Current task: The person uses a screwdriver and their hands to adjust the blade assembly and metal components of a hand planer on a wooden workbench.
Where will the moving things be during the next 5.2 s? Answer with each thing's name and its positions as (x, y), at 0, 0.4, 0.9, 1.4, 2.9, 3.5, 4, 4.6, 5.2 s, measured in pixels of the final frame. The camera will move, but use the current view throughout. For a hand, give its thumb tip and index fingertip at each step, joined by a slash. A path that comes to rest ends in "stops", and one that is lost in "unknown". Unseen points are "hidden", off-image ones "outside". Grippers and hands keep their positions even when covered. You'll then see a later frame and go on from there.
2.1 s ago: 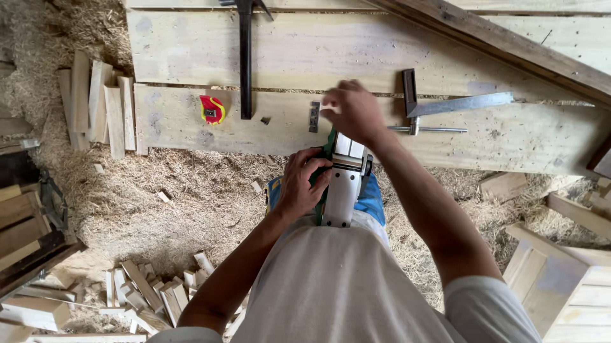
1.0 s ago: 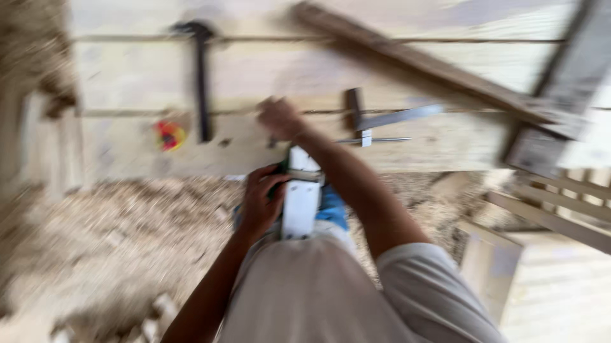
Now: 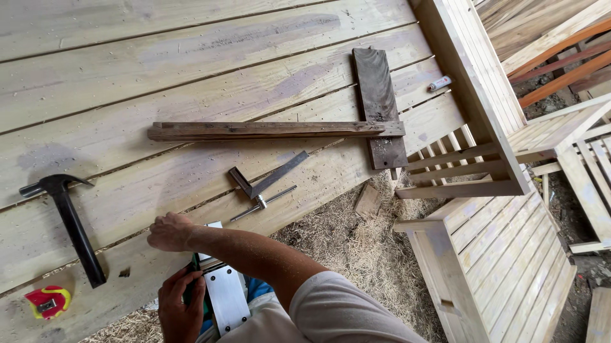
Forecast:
small slotted metal blade plate: (161, 240) (142, 230) (234, 226) (230, 233) (219, 252) stops
green electric hand planer with silver sole: (220, 276) (218, 273) (217, 270) (215, 275) (223, 263) stops
left hand: (202, 282)/(197, 274) (199, 279)/(194, 273) (197, 277)/(194, 270) (197, 276)/(194, 269) (206, 262)/(200, 260) (204, 257)/(200, 259) stops
right hand: (162, 245)/(163, 243) (149, 225)/(145, 215) (251, 223)/(250, 225) (250, 236)/(246, 233) (240, 249)/(237, 245) stops

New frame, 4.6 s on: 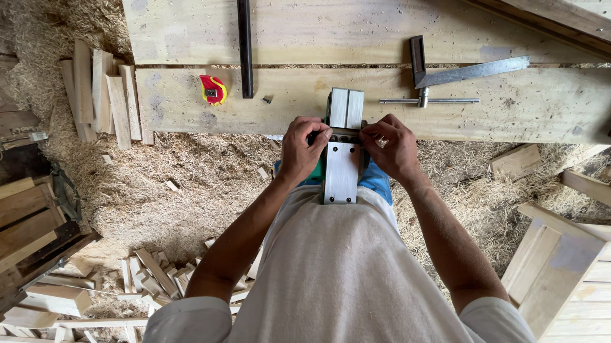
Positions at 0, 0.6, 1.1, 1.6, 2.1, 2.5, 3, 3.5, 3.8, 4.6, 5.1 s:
left hand: (329, 132)/(325, 131) (331, 130)/(326, 130) (331, 132)/(326, 131) (331, 130)/(324, 128) (332, 126)/(318, 113) (341, 132)/(322, 110) (341, 133)/(323, 110) (342, 132)/(325, 111) (335, 136)/(324, 121) (330, 130)/(324, 137) (330, 132)/(325, 136)

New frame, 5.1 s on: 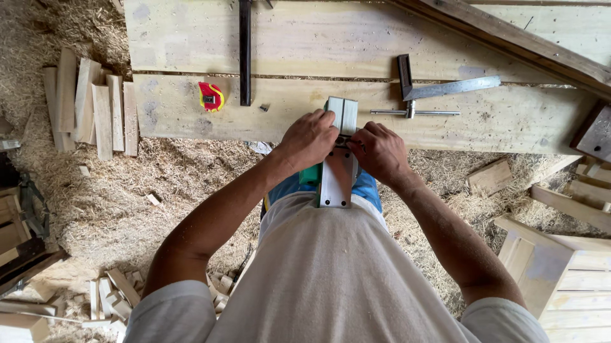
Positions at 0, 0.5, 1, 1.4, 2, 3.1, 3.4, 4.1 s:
left hand: (328, 137)/(323, 140) (327, 138)/(323, 141) (325, 141)/(323, 143) (327, 137)/(322, 138) (336, 143)/(333, 139) (343, 139)/(339, 135) (342, 132)/(335, 133) (322, 136)/(320, 135)
right hand: (350, 144)/(358, 144) (352, 141)/(358, 144) (353, 139)/(355, 142) (355, 138)/(359, 141) (356, 140)/(356, 136) (367, 146)/(367, 139) (357, 140)/(355, 138) (347, 134)/(349, 135)

